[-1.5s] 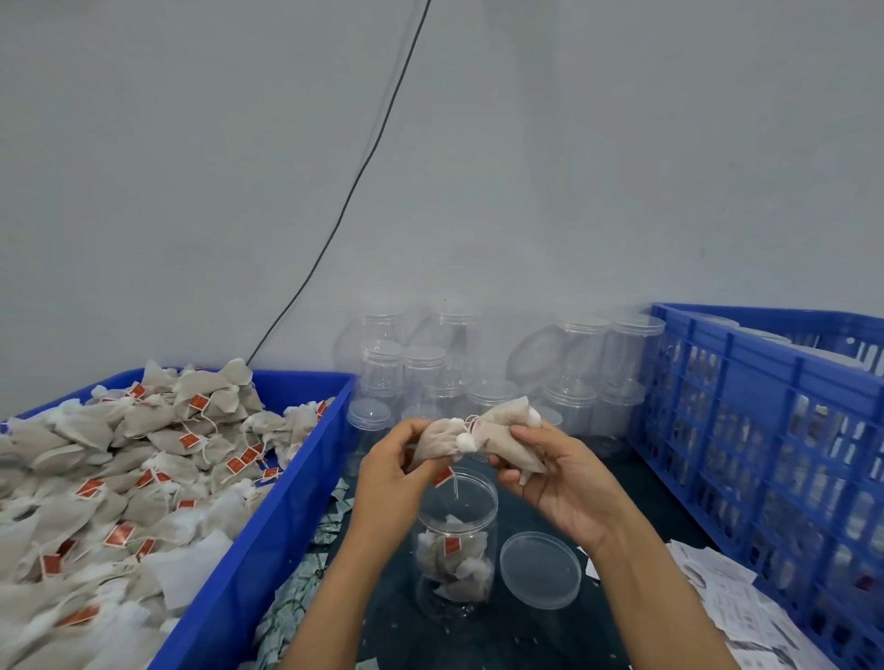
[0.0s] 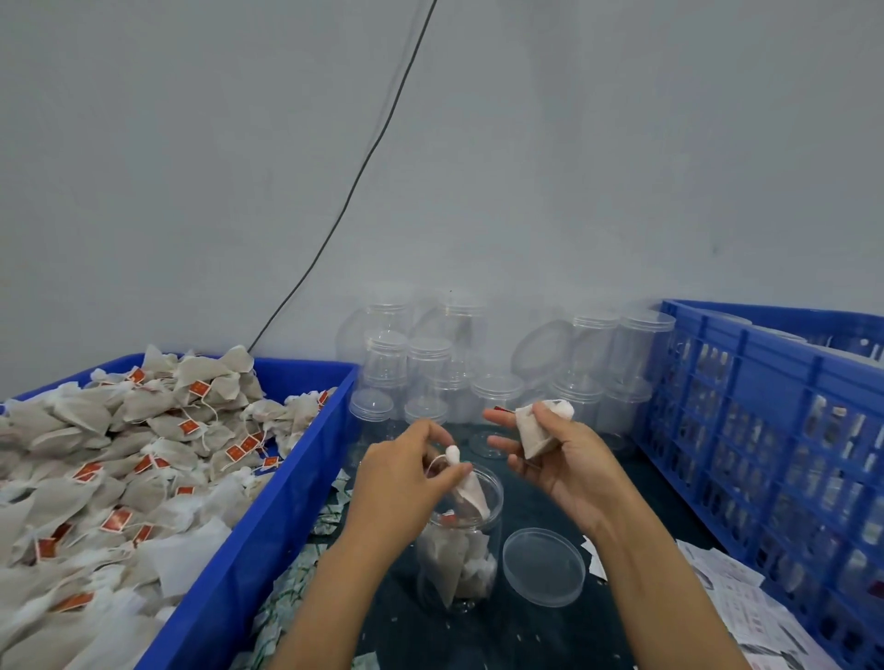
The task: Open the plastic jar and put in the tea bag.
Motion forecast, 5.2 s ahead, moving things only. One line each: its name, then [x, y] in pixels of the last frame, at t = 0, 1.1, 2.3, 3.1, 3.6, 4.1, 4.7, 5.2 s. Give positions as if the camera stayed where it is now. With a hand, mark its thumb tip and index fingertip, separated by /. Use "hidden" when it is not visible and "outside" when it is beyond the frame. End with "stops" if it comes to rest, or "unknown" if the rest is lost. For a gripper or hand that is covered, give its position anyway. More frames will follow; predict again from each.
white tea bag with orange tag: [467, 490] [451, 508] hidden hidden hidden hidden hidden hidden
white tea bag with orange tag: [540, 427] [468, 420] [452, 508] [452, 508] hidden hidden hidden hidden
small green-white sachet: hidden hidden hidden [459, 468] [460, 490] [461, 508] stops
white printed paper slip: hidden hidden hidden hidden [608, 548] [608, 548] [600, 549] [605, 516]
left hand: [472, 460]/[455, 448] [482, 407]/[475, 395] [329, 556]/[357, 550] [460, 448]/[451, 434] [457, 495]/[464, 481] [451, 465]/[454, 450] [496, 579]/[434, 490] [503, 583]/[446, 492]
right hand: [531, 402]/[510, 407] [477, 434]/[474, 417] [530, 413]/[515, 404] [564, 412]/[552, 403] [558, 417]/[544, 410] [595, 452]/[580, 448] [589, 560]/[604, 548] [613, 507]/[610, 511]

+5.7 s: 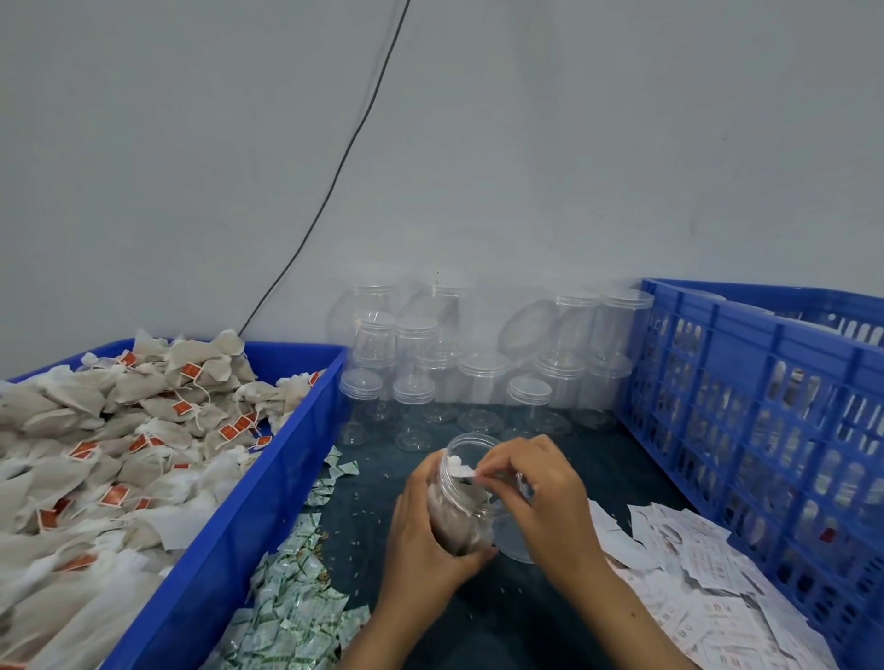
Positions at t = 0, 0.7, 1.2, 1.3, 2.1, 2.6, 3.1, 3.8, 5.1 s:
clear plastic jar: [463, 497] [460, 491] [450, 488] [451, 489] [485, 500] [488, 504] [485, 501] [484, 501] [473, 501]
clear round jar lid: [514, 539] [514, 539] [532, 525] [534, 524] [539, 470] [547, 478] [528, 467] [534, 469] [527, 467]
left hand: [500, 556]/[453, 451] [492, 553]/[445, 457] [485, 547]/[433, 460] [486, 546]/[434, 458] [508, 564]/[468, 456] [498, 535]/[444, 460] [465, 476]/[502, 508] [466, 484]/[474, 477] [446, 480]/[460, 480]
right hand: [482, 479]/[482, 477] [549, 462]/[544, 447] [498, 545]/[537, 462] [504, 544]/[543, 462] [520, 505]/[558, 404] [517, 470]/[531, 426] [519, 472]/[511, 410] [523, 449]/[518, 404] [506, 459]/[522, 429]

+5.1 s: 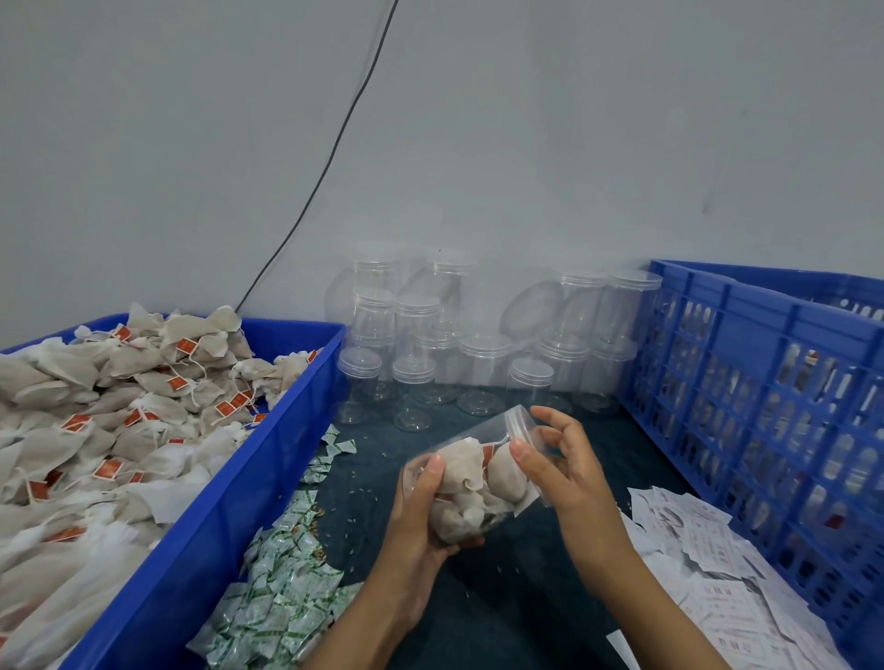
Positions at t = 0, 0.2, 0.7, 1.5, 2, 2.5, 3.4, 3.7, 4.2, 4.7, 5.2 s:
clear plastic jar: [472, 479] [472, 473] [501, 434] outside outside outside hidden hidden hidden hidden hidden
clear round jar lid: [529, 445] [531, 442] [554, 380] outside outside outside hidden hidden hidden hidden hidden
left hand: [445, 458]/[459, 459] [456, 460]/[450, 452] [475, 440]/[494, 431] [877, 245]/[811, 199] outside outside outside [878, 294]/outside [585, 336]/[605, 316] [475, 367]/[477, 347] [562, 326]/[543, 293]
right hand: [507, 437]/[524, 408] [516, 443]/[523, 403] [529, 404]/[549, 320] outside outside outside outside outside [665, 272]/[646, 269] [554, 343]/[544, 330] [579, 329]/[601, 317]

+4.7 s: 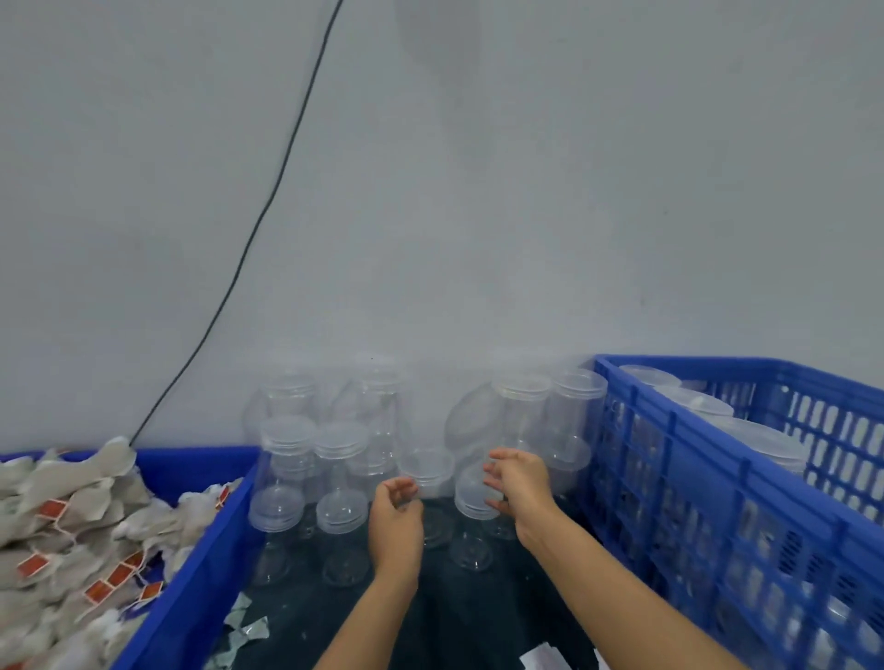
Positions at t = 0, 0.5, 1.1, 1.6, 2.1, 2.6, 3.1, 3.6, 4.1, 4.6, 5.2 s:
clear plastic jar: [518, 421] [518, 419] [455, 438] outside outside outside outside outside outside outside outside
clear round jar lid: [522, 387] [522, 387] [453, 398] [390, 616] outside outside outside outside outside outside outside
left hand: [412, 506]/[413, 482] [508, 441]/[487, 399] [478, 474]/[428, 420] outside/[339, 632] outside/[350, 644] outside/[377, 666] outside outside outside outside outside
right hand: [499, 472]/[486, 456] [526, 445]/[550, 424] [467, 475]/[486, 432] outside/[404, 649] outside/[398, 614] outside/[428, 588] outside/[427, 606] outside/[420, 641] outside outside/[435, 610] outside/[438, 614]

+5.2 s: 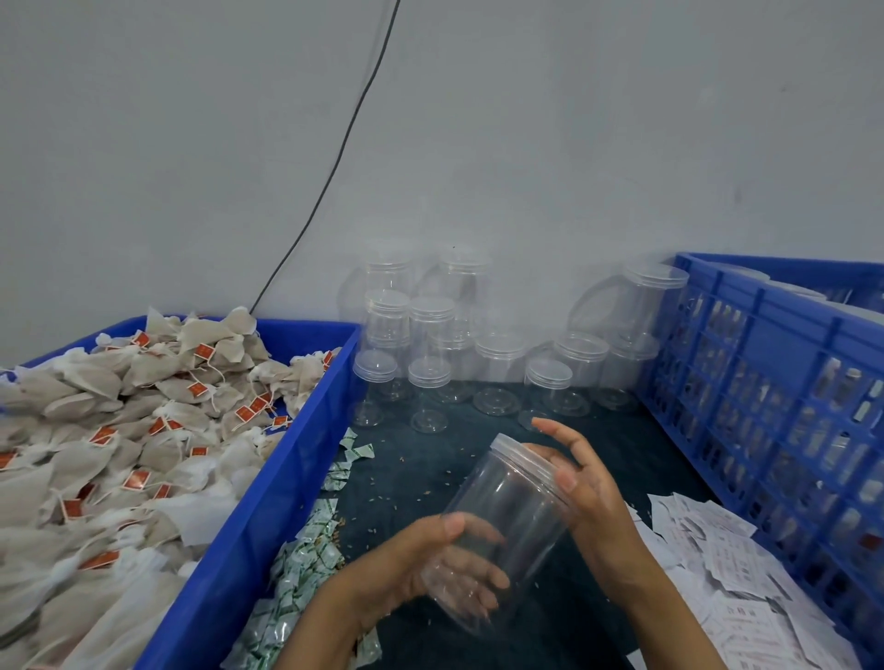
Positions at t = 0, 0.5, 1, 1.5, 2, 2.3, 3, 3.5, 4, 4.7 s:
clear plastic jar: [499, 536] [498, 507] [481, 498] [478, 512] [471, 514] [470, 507] stops
clear round jar lid: [533, 470] [536, 471] [588, 448] [538, 512] stops
bunch of white tea bags: hidden hidden hidden hidden hidden hidden hidden hidden [84, 452] [89, 470]
left hand: [487, 525]/[504, 542] [519, 573]/[480, 485] [484, 528]/[469, 488] [504, 569]/[463, 483] [478, 568]/[442, 463] [438, 352]/[400, 353] [64, 480]/[56, 440] [96, 487]/[77, 467] [49, 416]/[34, 434] [57, 450]/[66, 457]
right hand: [538, 478]/[528, 425] [513, 468]/[534, 423] [609, 433]/[567, 414] [563, 494]/[556, 489] [566, 446]/[541, 426] [479, 335]/[450, 324] [212, 420]/[183, 421] [191, 458]/[170, 454] [156, 447]/[147, 423] [123, 456]/[112, 438]

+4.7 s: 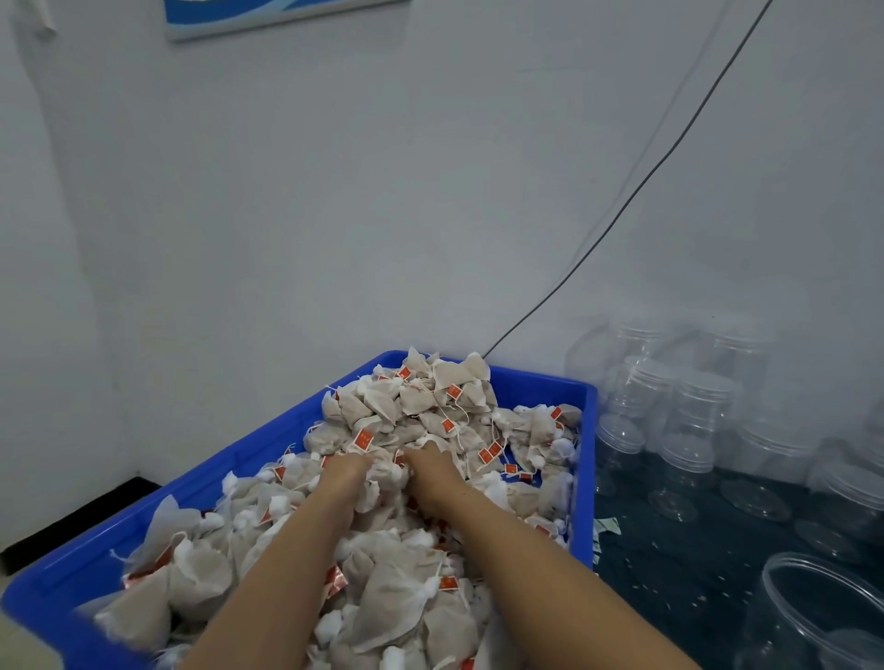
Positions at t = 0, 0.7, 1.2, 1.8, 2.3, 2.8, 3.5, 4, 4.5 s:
bunch of white tea bags: [383, 483] [410, 453] [607, 448] [692, 504] [720, 517] [784, 535] [721, 500] [786, 522] [797, 502]
white tea bag with orange tag: hidden hidden [686, 450] outside outside stops
white tea bag with orange tag: hidden hidden hidden hidden hidden [850, 535] outside stops
left hand: [371, 463]/[367, 468] [413, 416]/[430, 426] [613, 422]/[618, 425] [697, 466]/[696, 474] [715, 482]/[739, 502] [817, 518]/[809, 492] [723, 467]/[708, 460] [768, 481]/[771, 482] [811, 476]/[785, 471]
right hand: [406, 477]/[394, 458] [427, 436]/[427, 407] [656, 407]/[639, 424] [854, 481]/[873, 497] [807, 524]/[785, 530] [828, 498]/[813, 511] [841, 521]/[821, 520] [838, 496]/[836, 501] [880, 472]/[869, 464]

